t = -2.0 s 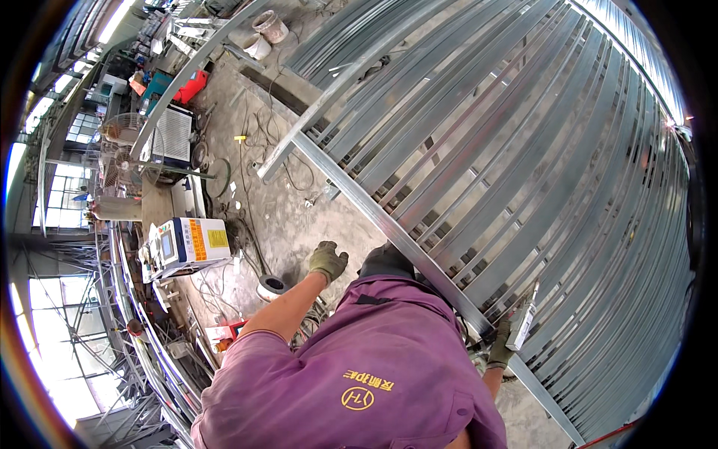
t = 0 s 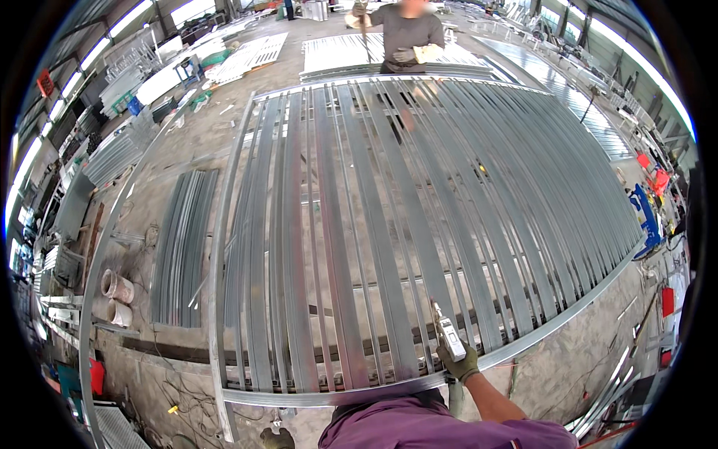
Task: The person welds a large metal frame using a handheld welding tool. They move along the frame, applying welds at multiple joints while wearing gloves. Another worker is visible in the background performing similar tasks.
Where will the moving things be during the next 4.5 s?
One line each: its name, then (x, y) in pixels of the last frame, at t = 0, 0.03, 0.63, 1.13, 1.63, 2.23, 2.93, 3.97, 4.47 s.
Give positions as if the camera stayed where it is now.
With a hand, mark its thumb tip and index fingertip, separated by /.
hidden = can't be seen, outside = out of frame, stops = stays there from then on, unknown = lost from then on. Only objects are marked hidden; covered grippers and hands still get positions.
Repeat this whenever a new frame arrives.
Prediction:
silver handheld laser welding gun: (449, 335) (448, 335) (450, 335) (452, 335) (453, 336) (454, 335) (455, 337) (470, 313) (472, 308)
left hand: (284, 425)/(268, 426) (285, 427)/(270, 428) (283, 424)/(267, 426) (284, 425)/(270, 427) (285, 425)/(271, 427) (285, 425)/(272, 428) (287, 425)/(273, 427) (331, 441)/(326, 447) outside
right hand: (438, 352)/(444, 346) (439, 352)/(444, 347) (439, 350)/(446, 345) (440, 350)/(447, 344) (441, 351)/(447, 343) (442, 349)/(448, 344) (442, 350)/(448, 344) (424, 312)/(427, 314) (430, 315)/(433, 317)

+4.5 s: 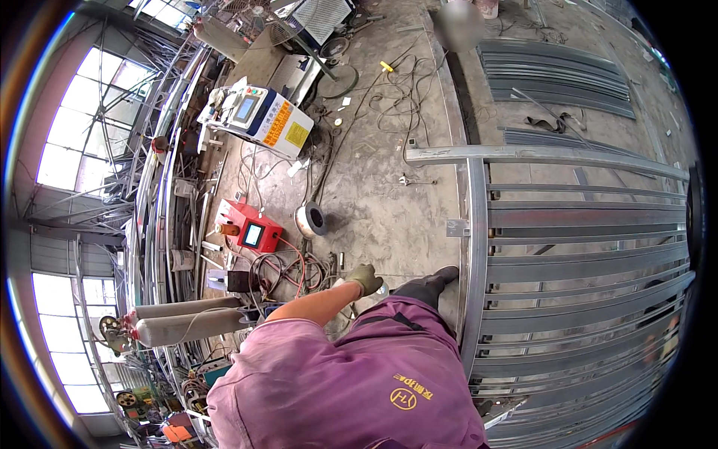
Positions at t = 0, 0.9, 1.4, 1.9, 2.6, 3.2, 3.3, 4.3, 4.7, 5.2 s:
silver handheld laser welding gun: (501, 418) (492, 394) stops
left hand: (381, 279)/(370, 273) (435, 199)/(440, 180) (396, 216)/(388, 202) (408, 217)/(400, 198) unknown
right hand: (512, 378)/(508, 379) (485, 383)/(489, 386) stops

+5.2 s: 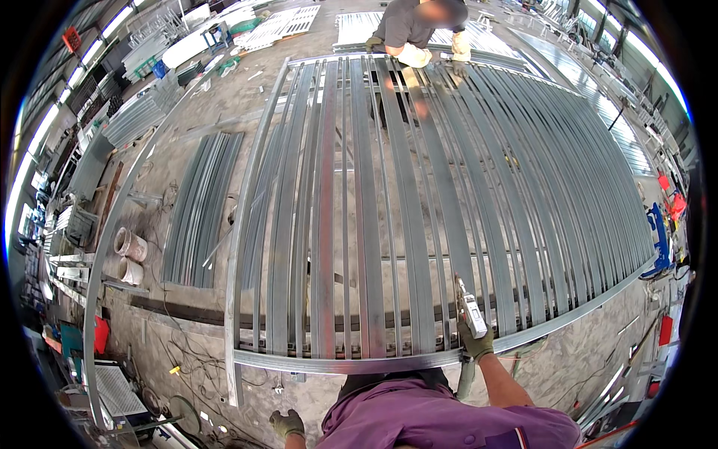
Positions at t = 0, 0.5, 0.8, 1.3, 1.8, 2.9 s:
left hand: (291, 411)/(276, 412) (290, 412)/(277, 413) (288, 411)/(274, 413) (316, 339)/(311, 331) (365, 285)/(359, 284) (368, 266)/(363, 258)

